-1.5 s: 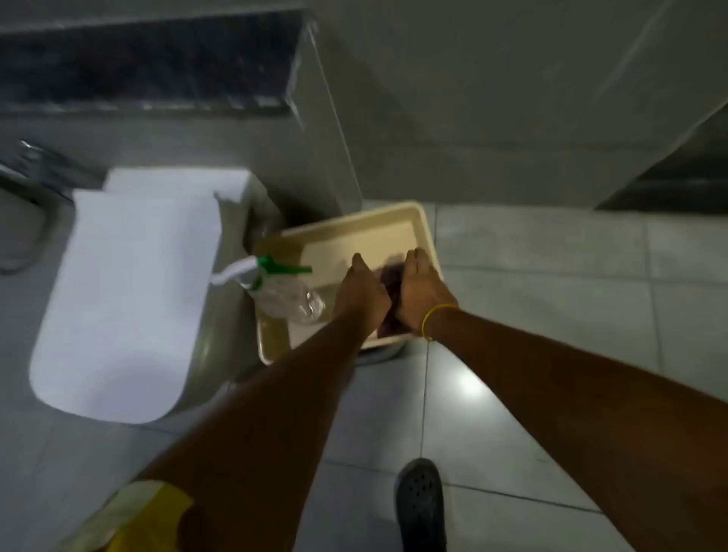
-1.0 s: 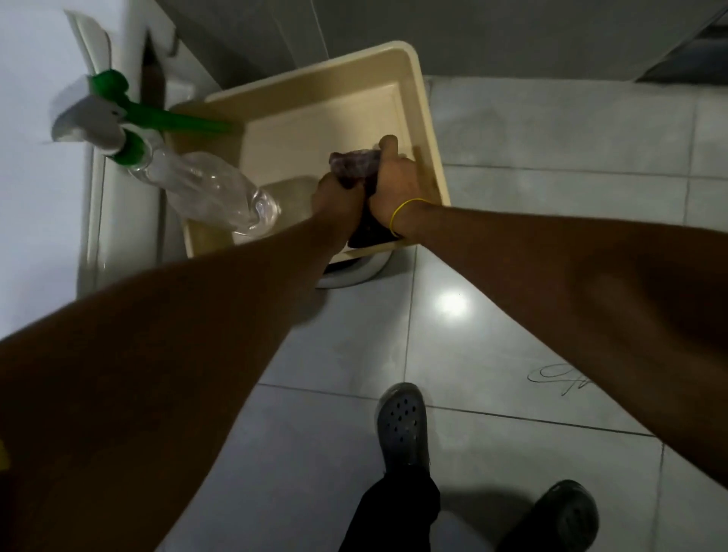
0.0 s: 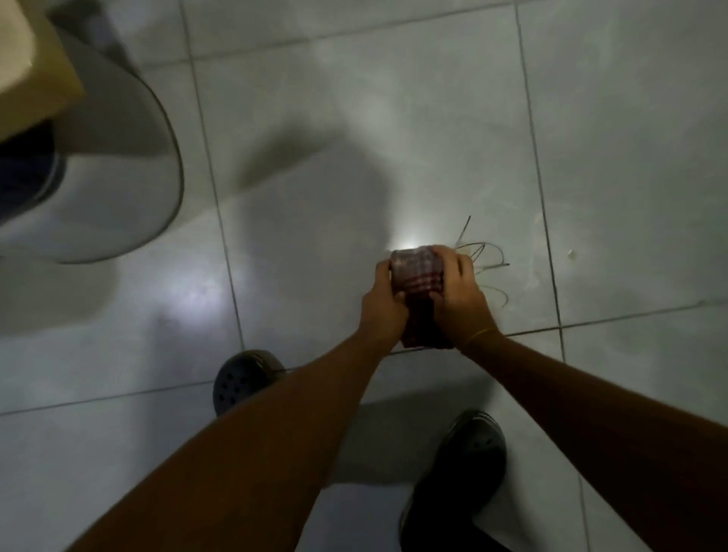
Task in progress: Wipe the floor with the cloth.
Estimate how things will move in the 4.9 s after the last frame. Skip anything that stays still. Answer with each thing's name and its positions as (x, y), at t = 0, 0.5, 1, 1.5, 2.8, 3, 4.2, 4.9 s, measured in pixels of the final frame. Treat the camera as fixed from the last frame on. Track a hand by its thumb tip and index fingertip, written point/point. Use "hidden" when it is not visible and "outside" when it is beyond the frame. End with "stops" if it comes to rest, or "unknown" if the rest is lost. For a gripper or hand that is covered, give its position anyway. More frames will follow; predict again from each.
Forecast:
red checkered cloth: (421, 294) (409, 273) (412, 324) (426, 296) (545, 297) (560, 254) (424, 267) (449, 220)
left hand: (401, 286)/(397, 264) (360, 316)/(333, 277) stops
right hand: (429, 284)/(432, 254) (370, 293)/(390, 249) (377, 349)/(389, 305) (394, 322)/(410, 281) (506, 294)/(546, 279) (518, 256)/(557, 239) (393, 299)/(407, 259) (413, 235)/(437, 201)

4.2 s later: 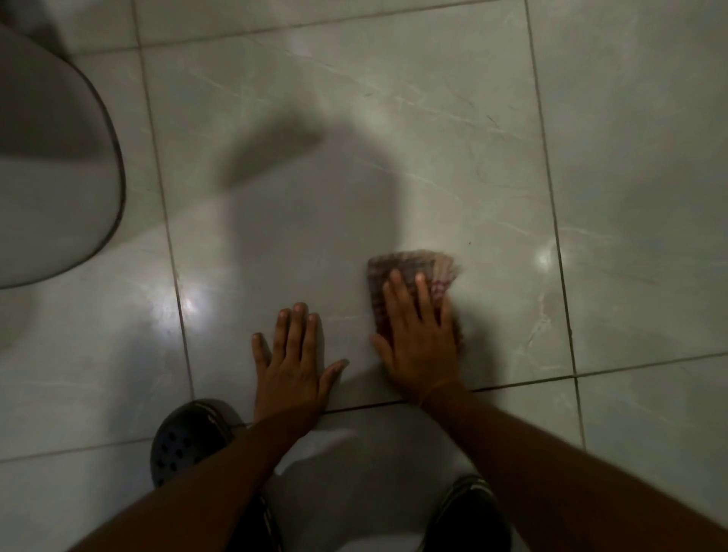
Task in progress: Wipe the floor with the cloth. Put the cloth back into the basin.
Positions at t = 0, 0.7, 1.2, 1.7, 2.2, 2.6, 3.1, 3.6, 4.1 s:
red checkered cloth: (414, 303) (445, 248) (511, 330) (404, 324) (519, 282) (519, 288) (438, 249) hidden outside
left hand: (338, 360)/(307, 313) (337, 359)/(306, 313) (335, 359)/(305, 314) (334, 357)/(305, 312) (390, 342)/(387, 311) (512, 287)/(486, 271) (429, 202)/(425, 218) unknown
right hand: (378, 340)/(394, 292) (402, 264)/(431, 225) (468, 339)/(498, 304) (370, 350)/(384, 303) (474, 301)/(507, 264) (512, 280)/(525, 277) (468, 249)/(460, 219) unknown

